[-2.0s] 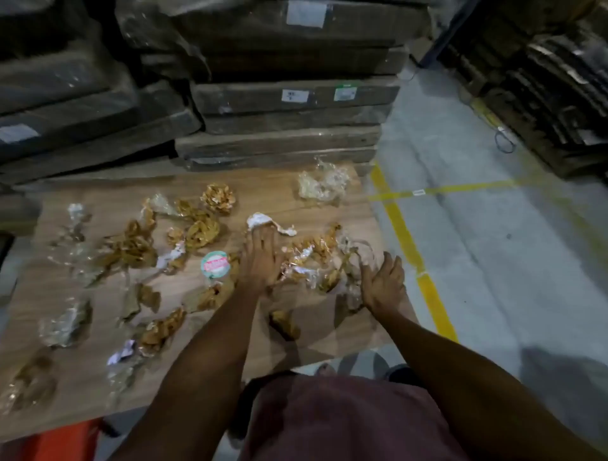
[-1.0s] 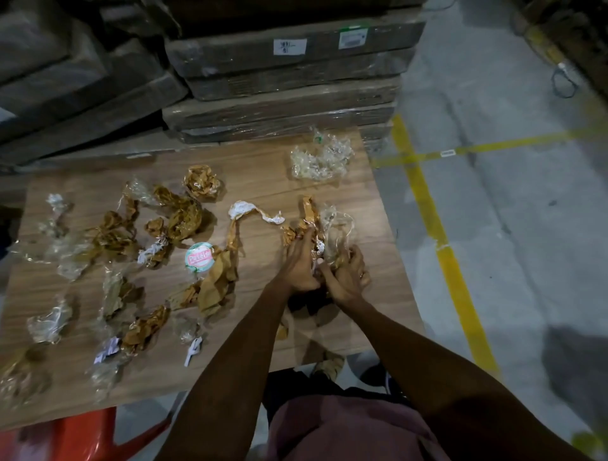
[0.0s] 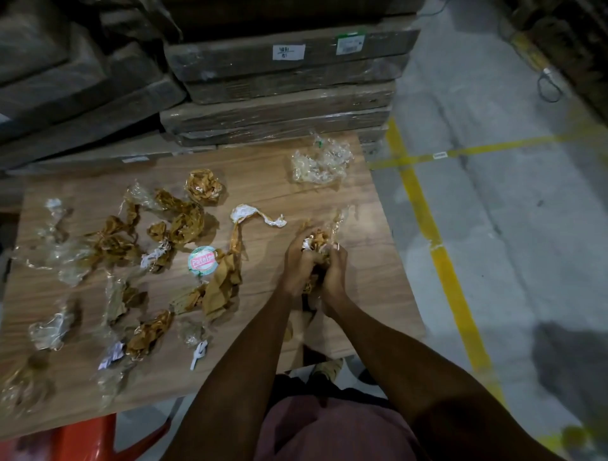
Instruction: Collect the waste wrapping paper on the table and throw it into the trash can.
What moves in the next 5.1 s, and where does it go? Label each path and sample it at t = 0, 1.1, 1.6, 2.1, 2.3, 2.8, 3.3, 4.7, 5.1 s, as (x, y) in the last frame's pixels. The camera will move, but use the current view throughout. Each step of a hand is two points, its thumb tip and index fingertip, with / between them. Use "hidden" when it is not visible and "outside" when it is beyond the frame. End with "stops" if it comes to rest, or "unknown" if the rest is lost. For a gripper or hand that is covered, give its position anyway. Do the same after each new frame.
bunch of brown tape and clear plastic: (318, 252) (339, 282) (497, 366) (498, 407) (465, 393) (421, 376) (426, 377) hidden hidden
left hand: (323, 261)/(324, 231) (349, 279)/(343, 275) (520, 381)/(503, 335) (514, 404)/(506, 402) (479, 390)/(470, 393) (429, 367)/(416, 356) (432, 362)/(413, 364) (267, 244)/(270, 248) (283, 206)/(276, 182)
right hand: (327, 247)/(322, 250) (367, 292)/(351, 278) (525, 389)/(496, 368) (518, 416)/(496, 402) (484, 400)/(460, 393) (432, 375)/(433, 376) (439, 378)/(438, 382) (313, 264)/(322, 257) (310, 186)/(327, 178)

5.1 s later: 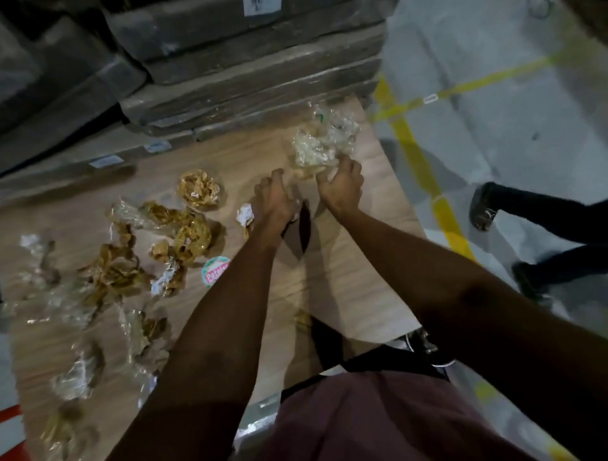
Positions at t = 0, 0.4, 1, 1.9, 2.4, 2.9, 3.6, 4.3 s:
crumpled clear plastic wrap: (323, 139) (321, 130) (304, 193) (298, 292) (287, 294) (286, 299) (277, 288) (321, 320)
brown wrapping paper with white strip: (239, 289) (237, 282) (235, 272) (254, 284) (260, 278) (279, 288) (294, 276) (329, 311)
left hand: (294, 200)/(280, 174) (290, 210)/(280, 163) (273, 223)/(260, 210) (248, 325)/(228, 308) (264, 305)/(246, 282) (301, 309)/(289, 287) (234, 277)/(248, 271) (337, 311)/(332, 275)
right hand: (322, 174)/(337, 160) (321, 146)/(335, 117) (305, 211)/(308, 189) (300, 333)/(308, 289) (290, 321)/(301, 281) (283, 286)/(284, 274) (292, 268)/(271, 278) (324, 276)/(298, 286)

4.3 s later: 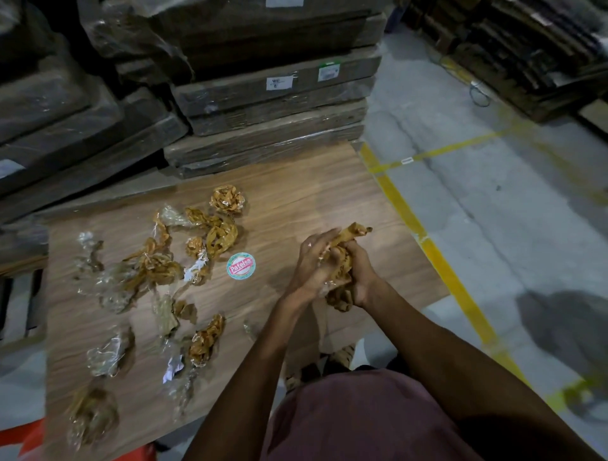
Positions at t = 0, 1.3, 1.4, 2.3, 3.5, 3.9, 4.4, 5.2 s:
crumpled clear plastic wrap: (334, 269) (528, 292) (541, 294) (460, 349) hidden hidden hidden hidden
brown wrapping paper with white strip: (340, 263) (532, 291) (545, 293) (462, 345) hidden hidden hidden hidden
small bunch of orange-brown tape and scraps: (206, 339) (206, 339) (206, 339) (206, 339) (206, 339) (206, 339) (203, 336) (247, 297)

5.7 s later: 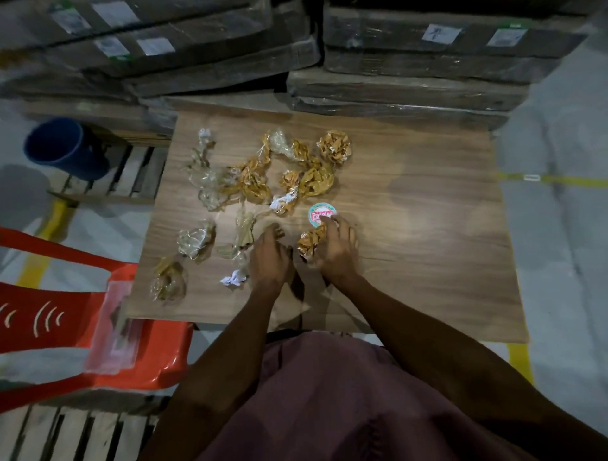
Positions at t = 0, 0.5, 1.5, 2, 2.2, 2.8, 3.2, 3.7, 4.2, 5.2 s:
small bunch of orange-brown tape and scraps: (312, 241) (307, 239) (326, 233) (344, 232) (352, 227) (363, 234) (363, 242) (346, 251) (338, 253) (311, 271)
left hand: (276, 244)/(275, 226) (251, 225)/(259, 216) (283, 245)/(281, 235) (325, 249)/(330, 234) (325, 249)/(328, 226) (345, 227)/(342, 225) (342, 222)/(379, 200) (324, 257)/(352, 226) (327, 281)/(334, 240) (318, 272)/(320, 260)
right hand: (318, 251)/(325, 220) (250, 301)/(258, 253) (300, 256)/(328, 231) (386, 224)/(380, 224) (385, 231)/(381, 226) (396, 236)/(390, 238) (347, 262)/(391, 237) (334, 273)/(377, 236) (321, 264)/(359, 244) (297, 285)/(293, 273)

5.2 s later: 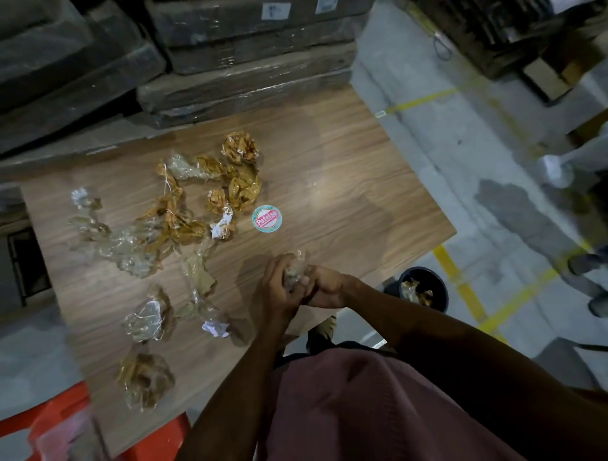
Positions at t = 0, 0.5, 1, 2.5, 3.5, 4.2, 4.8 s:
small bunch of orange-brown tape and scraps: (296, 273) (368, 223) (519, 253) (461, 285) hidden hidden hidden
wad of clear tape: (147, 317) (147, 317) (147, 317) (147, 317) (147, 317) (154, 313) (162, 301)
brownish translucent tape wad: (145, 378) (145, 378) (145, 378) (145, 378) (145, 378) (145, 378) (201, 334)
left hand: (307, 269)/(296, 258) (372, 211)/(369, 214) (526, 242)/(517, 243) (455, 284)/(460, 283) (284, 246)/(291, 238) (186, 320)/(140, 320) (184, 317)/(147, 304)
right hand: (293, 292)/(282, 285) (401, 201)/(351, 212) (520, 250)/(500, 243) (474, 291)/(463, 288) (322, 232)/(312, 233) (224, 308)/(221, 277) (206, 339)/(195, 308)

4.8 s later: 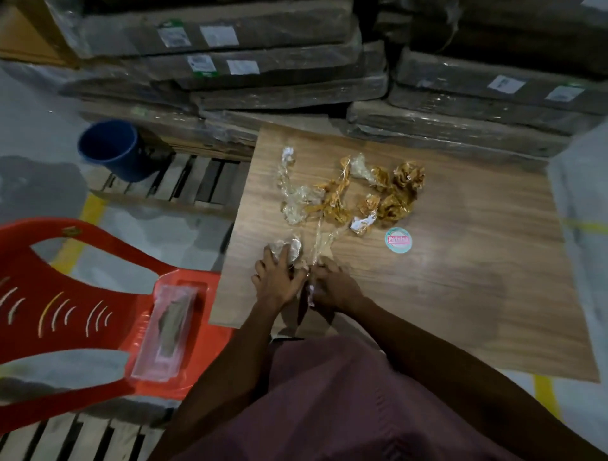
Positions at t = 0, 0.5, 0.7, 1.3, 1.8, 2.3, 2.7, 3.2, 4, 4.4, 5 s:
wad of clear tape: (288, 250) (352, 259) (361, 262) (352, 261) (358, 258) (360, 259) (360, 251) (344, 250) (341, 247) (342, 254) (359, 259)
brownish translucent tape wad: (303, 290) (345, 288) (349, 287) (333, 286) (340, 274) (339, 275) (340, 263) (335, 271) (332, 268) (335, 275) hidden
translucent tape strip with white scrap: (323, 247) (370, 257) (381, 263) (374, 259) (380, 256) (376, 258) (373, 259) (369, 261) hidden hidden hidden
tangle of brown tape and clear film: (325, 202) (325, 202) (325, 202) (325, 202) (352, 210) (361, 216) (362, 208) (353, 207) (345, 207) (326, 214) (331, 229)
left hand: (303, 268)/(286, 244) (345, 272)/(349, 259) (342, 269)/(345, 273) (313, 248)/(302, 228) (334, 226)/(323, 212) (354, 297)/(337, 245) (354, 282)/(328, 233) (337, 260)/(324, 238) (337, 272)/(321, 245) (340, 279)/(318, 264) (356, 280)/(347, 244)
right hand: (308, 294)/(310, 269) (360, 286)/(365, 277) (385, 275)/(391, 263) (335, 291)/(366, 260) (354, 275)/(382, 259) (348, 279)/(371, 260) (353, 275)/(366, 252) (360, 267)/(383, 257) (340, 263)/(367, 240) (347, 276)/(361, 274) (360, 265)/(375, 263)

